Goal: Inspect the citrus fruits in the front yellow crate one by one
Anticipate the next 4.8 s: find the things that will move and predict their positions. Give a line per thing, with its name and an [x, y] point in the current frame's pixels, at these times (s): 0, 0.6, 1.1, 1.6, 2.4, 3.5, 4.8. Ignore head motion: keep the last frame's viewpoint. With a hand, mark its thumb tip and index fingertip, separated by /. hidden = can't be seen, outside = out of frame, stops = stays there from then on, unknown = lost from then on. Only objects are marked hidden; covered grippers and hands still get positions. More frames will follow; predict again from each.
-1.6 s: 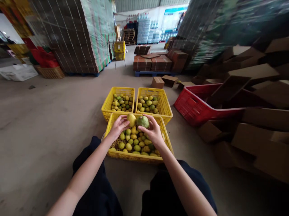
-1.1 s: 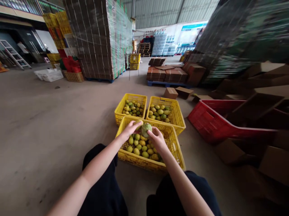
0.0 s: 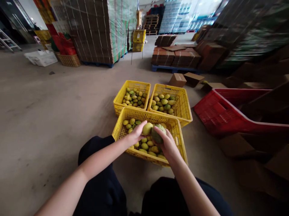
small yellow lemon: [147, 129] [144, 120] [141, 119] [141, 121] [141, 122] [141, 122] [147, 130]
bumpy dark green citrus: [158, 133] [160, 128] [162, 128] [158, 128] [156, 129] [154, 132] [159, 134]
left hand: [146, 120]/[150, 125] [143, 113]/[148, 117] [140, 112]/[144, 113] [139, 116]/[143, 114] [139, 113]/[139, 115] [142, 115]/[145, 114] [149, 121]/[151, 125]
right hand: [154, 127]/[157, 128] [162, 121]/[160, 122] [165, 120]/[161, 122] [161, 123]/[157, 123] [159, 122]/[157, 123] [157, 124]/[154, 125] [161, 127]/[160, 129]

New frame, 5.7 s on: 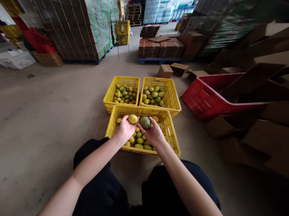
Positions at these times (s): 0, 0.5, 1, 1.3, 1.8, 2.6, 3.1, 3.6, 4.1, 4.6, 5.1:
small yellow lemon: [133, 119] [132, 115] [138, 116] [138, 116] [137, 115] [136, 116] [130, 117] [129, 118] [127, 116] [129, 117] [126, 119]
bumpy dark green citrus: [145, 123] [149, 119] [153, 118] [150, 118] [150, 118] [149, 122] [148, 123] [150, 124] [152, 122] [146, 124] [147, 123]
left hand: [129, 115]/[133, 114] [129, 110]/[130, 109] [139, 118]/[143, 110] [140, 118]/[144, 110] [141, 118]/[141, 108] [132, 112]/[135, 112] [131, 110]/[136, 113] [129, 112]/[132, 111] [125, 111]/[128, 110] [126, 112]/[131, 111] [123, 113]/[126, 113]
right hand: [149, 118]/[146, 117] [150, 116]/[152, 115] [145, 120]/[154, 112] [144, 121]/[152, 113] [142, 120]/[154, 114] [151, 114]/[148, 116] [151, 117]/[148, 118] [152, 117]/[150, 119] [154, 115]/[149, 117] [149, 115]/[145, 118] [149, 116]/[145, 117]

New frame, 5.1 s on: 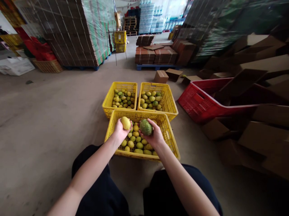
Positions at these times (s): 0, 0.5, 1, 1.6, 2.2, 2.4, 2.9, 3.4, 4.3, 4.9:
small yellow lemon: [126, 123] [128, 123] [128, 123] [130, 122] [130, 121] [130, 121] [131, 120] [131, 120] [137, 117] [139, 118]
bumpy dark green citrus: [146, 127] [145, 129] [147, 128] [147, 128] [145, 126] [145, 126] [146, 126] [146, 126] [149, 119] [150, 120]
left hand: [122, 118]/[125, 117] [125, 116]/[126, 116] [125, 118]/[128, 116] [128, 118]/[133, 117] [127, 117]/[130, 118] [127, 116]/[130, 118] [128, 116]/[131, 117] [129, 115]/[131, 117] [142, 121]/[139, 111] [143, 122]/[141, 112]
right hand: [147, 120]/[144, 122] [146, 121]/[143, 122] [148, 124]/[146, 123] [149, 124]/[144, 123] [148, 122]/[142, 122] [149, 122]/[143, 122] [150, 122]/[143, 122] [150, 122]/[143, 122] [143, 123]/[151, 115] [143, 123]/[152, 115]

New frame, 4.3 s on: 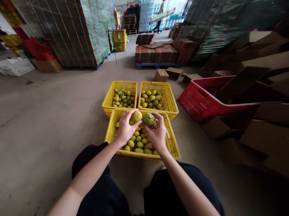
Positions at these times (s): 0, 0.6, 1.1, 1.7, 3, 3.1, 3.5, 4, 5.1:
small yellow lemon: [137, 116] [139, 117] [134, 113] [130, 116] [130, 122] [129, 122] [129, 122] [129, 120] [133, 117]
bumpy dark green citrus: [149, 119] [150, 119] [149, 117] [150, 125] [148, 127] [148, 126] [146, 128] [147, 128] [149, 120]
left hand: [141, 121]/[138, 110] [142, 121]/[140, 111] [132, 112]/[133, 111] [129, 110]/[134, 112] [130, 112]/[131, 116] [129, 113]/[132, 116] [126, 113]/[129, 116] [128, 114]/[134, 112] [128, 110]/[131, 107]
right hand: [143, 123]/[151, 114] [143, 123]/[152, 115] [149, 119]/[153, 115] [153, 117]/[148, 121] [150, 118]/[147, 120] [149, 118]/[148, 120] [148, 120]/[145, 122] [149, 119]/[143, 119] [154, 112]/[151, 110]

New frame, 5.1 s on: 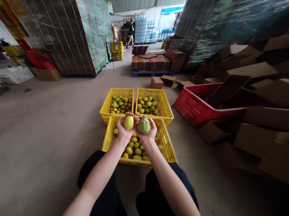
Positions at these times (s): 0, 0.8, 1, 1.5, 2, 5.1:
small yellow lemon: [129, 123] [122, 109] [120, 104] hidden hidden hidden
bumpy dark green citrus: [144, 126] [169, 138] [166, 142] [137, 184] [153, 105] hidden
large oval yellow citrus: hidden hidden hidden [158, 150] [158, 150] [165, 133]
right hand: [148, 118]/[146, 116] [172, 133]/[168, 127] [168, 135]/[166, 130] [133, 172]/[133, 179] [164, 120]/[166, 118] [170, 124]/[171, 125]

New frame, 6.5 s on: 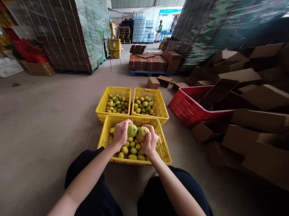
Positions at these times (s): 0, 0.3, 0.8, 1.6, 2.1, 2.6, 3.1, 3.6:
large oval yellow citrus: [142, 134] [141, 138] [134, 131] [138, 129] [138, 131] [135, 132] [135, 132] [138, 131]
light yellow-green citrus: [132, 130] [129, 134] [124, 128] [124, 127] [122, 127] [121, 126] [122, 128] [124, 127]
left hand: [127, 121]/[134, 128] [124, 127]/[133, 130] [121, 121]/[126, 119] [121, 119]/[125, 121] [120, 119]/[122, 121] [118, 119]/[122, 120] [119, 121]/[122, 121] [121, 121]/[126, 123]
right hand: [147, 131]/[141, 128] [142, 139]/[138, 131] [135, 123]/[132, 127] [139, 119]/[135, 123] [139, 121]/[136, 124] [136, 123]/[133, 126] [137, 124]/[134, 126] [140, 125]/[136, 126]

